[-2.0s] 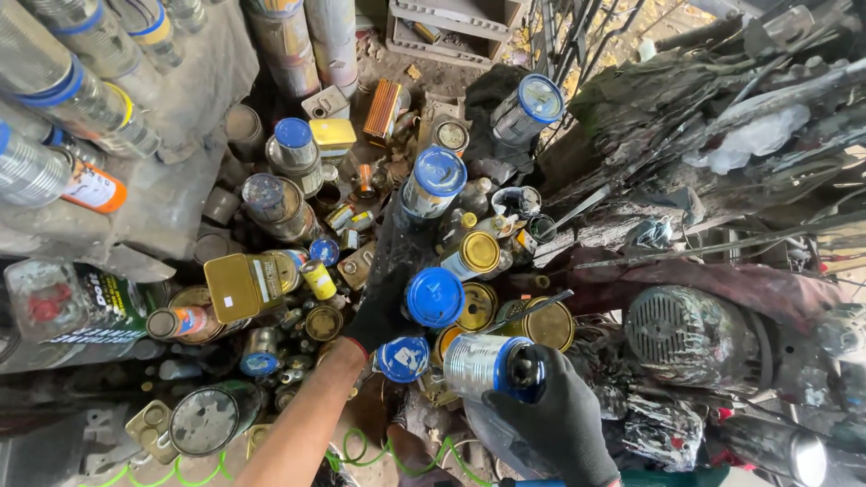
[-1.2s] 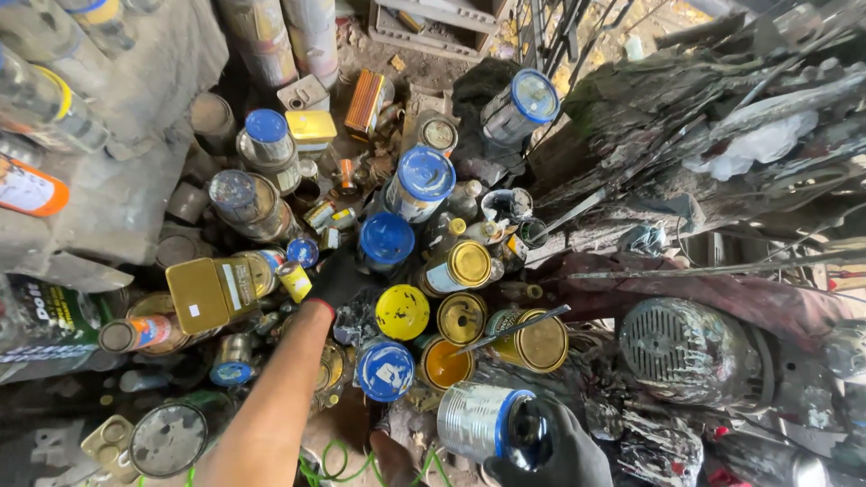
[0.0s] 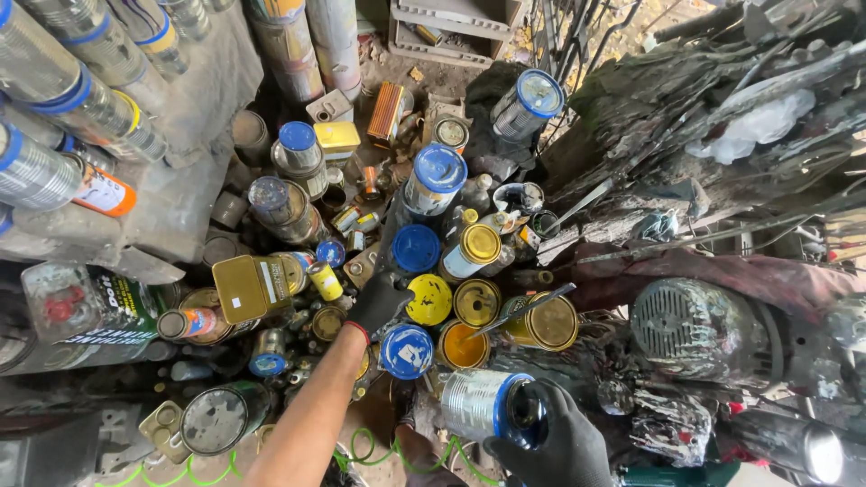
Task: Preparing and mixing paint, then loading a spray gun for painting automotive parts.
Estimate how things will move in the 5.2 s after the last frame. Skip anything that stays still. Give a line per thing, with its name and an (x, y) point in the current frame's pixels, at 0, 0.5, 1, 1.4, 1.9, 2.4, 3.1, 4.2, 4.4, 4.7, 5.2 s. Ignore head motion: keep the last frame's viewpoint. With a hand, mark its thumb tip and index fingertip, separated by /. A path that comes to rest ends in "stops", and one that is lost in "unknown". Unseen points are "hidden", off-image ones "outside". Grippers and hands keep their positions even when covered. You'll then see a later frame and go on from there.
ribbed silver can with blue rim and shiny top: (492, 407) (487, 404) (501, 313) (564, 196) (541, 177) (525, 178) (526, 170) (441, 143) (451, 143) (458, 145) (468, 138)
can with yellow lid: (428, 299) (428, 299) (428, 299) (428, 299) (428, 299) (428, 299) (428, 299) (428, 299) (428, 299) (402, 290) (360, 291)
left hand: (410, 295)/(401, 289) (403, 292)/(397, 288) (403, 298)/(390, 285) (414, 307)/(404, 277) (430, 322)/(389, 261) (428, 322)/(388, 264) (429, 319)/(388, 260) (434, 306)/(386, 242) (429, 297)/(380, 229) (414, 315)/(380, 261) (379, 312)/(332, 267)
right hand: (490, 444)/(530, 379) (483, 438)/(523, 371) (486, 356)/(520, 307) (538, 223)/(592, 180) (522, 185)/(569, 163) (514, 159)/(541, 153) (528, 184)/(542, 164) (428, 157)/(435, 123) (437, 160)/(452, 127) (439, 166)/(450, 124) (404, 233)/(398, 217)

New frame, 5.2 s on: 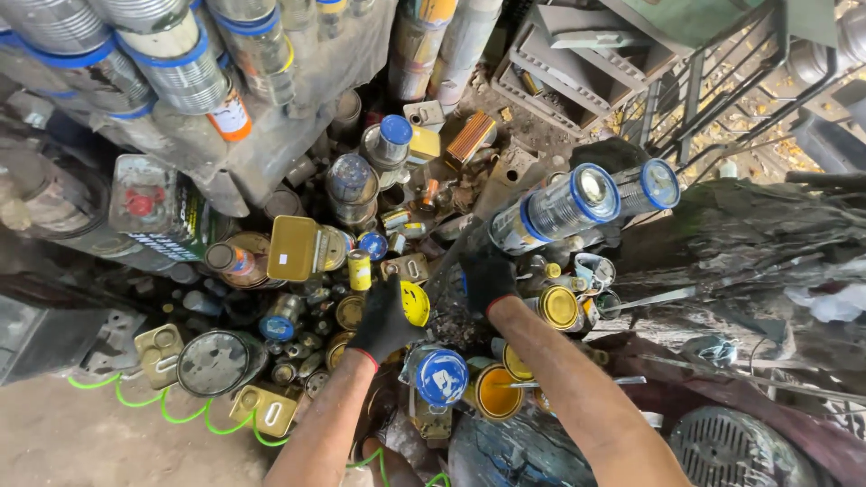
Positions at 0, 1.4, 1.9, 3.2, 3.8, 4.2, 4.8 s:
silver can with plain blue lid: (465, 281) (577, 345) (487, 278) (514, 289) stops
can with yellow lid: (411, 304) (491, 271) hidden hidden hidden hidden hidden
silver can of white paint: (437, 376) (437, 376) (439, 383) (394, 408) outside outside outside
blue plastic lid with white paint smears: (441, 377) (441, 377) (447, 384) (394, 387) outside outside outside
left hand: (423, 331)/(396, 272) (485, 313)/(478, 244) (432, 404)/(448, 347) (401, 464)/(388, 352) outside/(356, 466) outside outside
right hand: (464, 265)/(464, 248) (580, 389)/(615, 305) (492, 309)/(510, 244) (395, 471)/(419, 367) (383, 486)/(405, 469) outside outside

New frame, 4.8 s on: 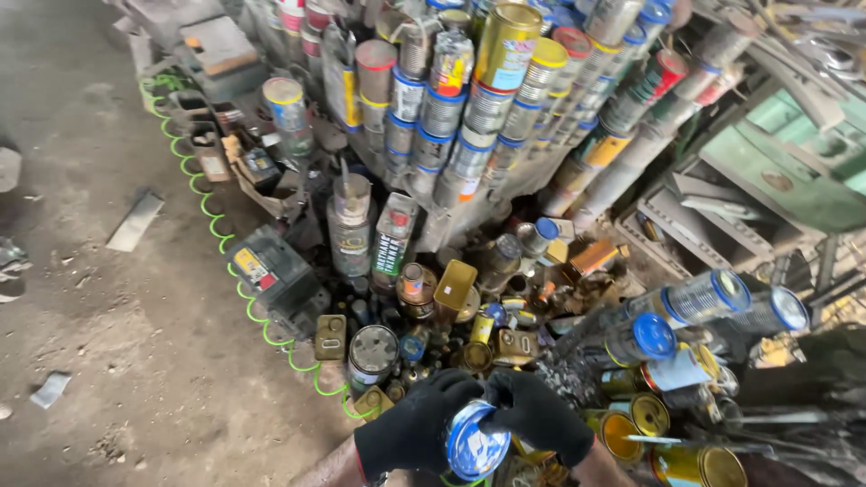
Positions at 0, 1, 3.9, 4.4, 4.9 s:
silver can of white paint: (474, 440) (415, 457) (362, 398) (254, 349) (297, 324)
blue plastic lid with white paint smears: (478, 440) (420, 458) hidden hidden (445, 420)
left hand: (465, 459)/(484, 394) (437, 462)/(454, 399) (413, 390)/(386, 325) (354, 341)/(281, 256) (349, 346)/(287, 266)
right hand: (487, 430)/(496, 407) (453, 434)/(452, 415) unknown

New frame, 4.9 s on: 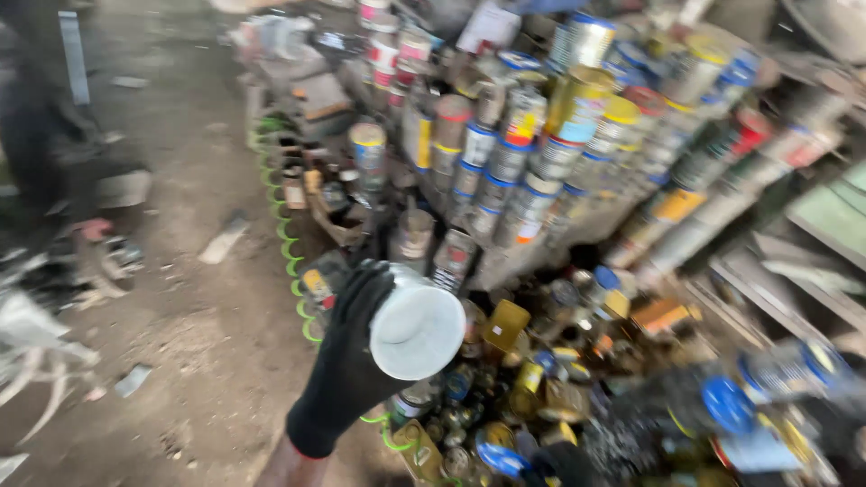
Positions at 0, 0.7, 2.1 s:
silver can of white paint: (415, 327) (587, 449) (578, 443)
blue plastic lid with white paint smears: (501, 460) outside (579, 443)
left hand: (425, 367)/(387, 290) (581, 486)/(591, 427) (582, 439)/(584, 402)
right hand: outside outside (602, 433)/(600, 425)

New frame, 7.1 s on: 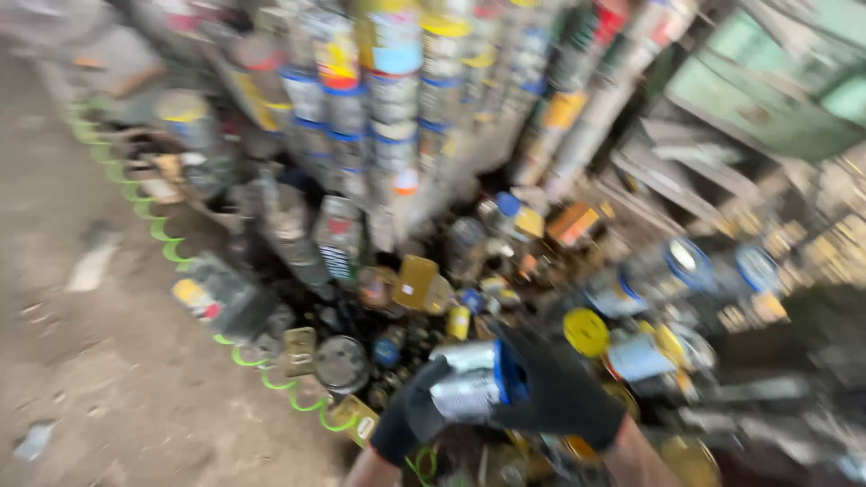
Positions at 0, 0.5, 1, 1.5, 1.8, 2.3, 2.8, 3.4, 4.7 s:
silver can with plain blue lid: (476, 377) (389, 393) (276, 413) (226, 457) (233, 451) (236, 441) (242, 449) outside (160, 469)

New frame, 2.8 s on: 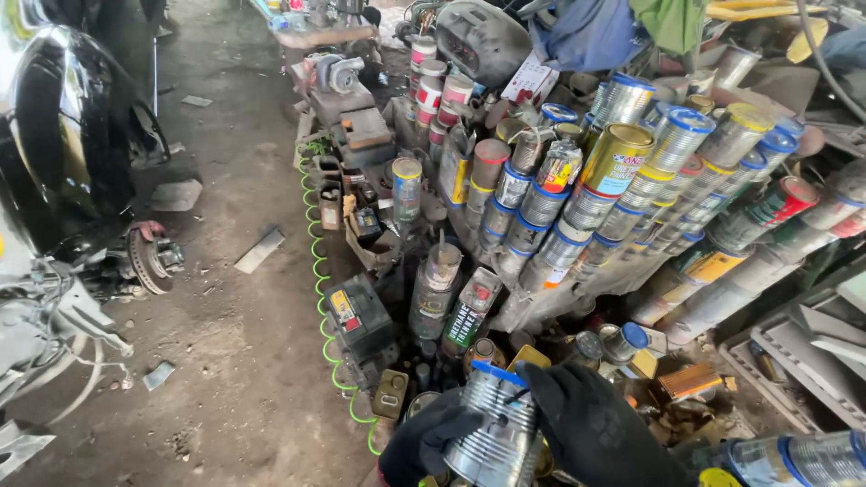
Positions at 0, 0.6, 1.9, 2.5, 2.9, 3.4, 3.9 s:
silver can with plain blue lid: (495, 423) (513, 445) (512, 395) (627, 447) (674, 469) outside (661, 486)
left hand: (465, 425)/(479, 401) outside/(505, 408) (509, 460)/(501, 361) outside/(597, 414) outside/(634, 414) (665, 463)/(689, 457) (627, 460)/(641, 454)
right hand: (549, 413)/(528, 363) (558, 439)/(534, 379) (493, 450)/(516, 394) (594, 473)/(606, 416) (665, 471)/(638, 442) (709, 485)/(691, 462) outside/(659, 478)

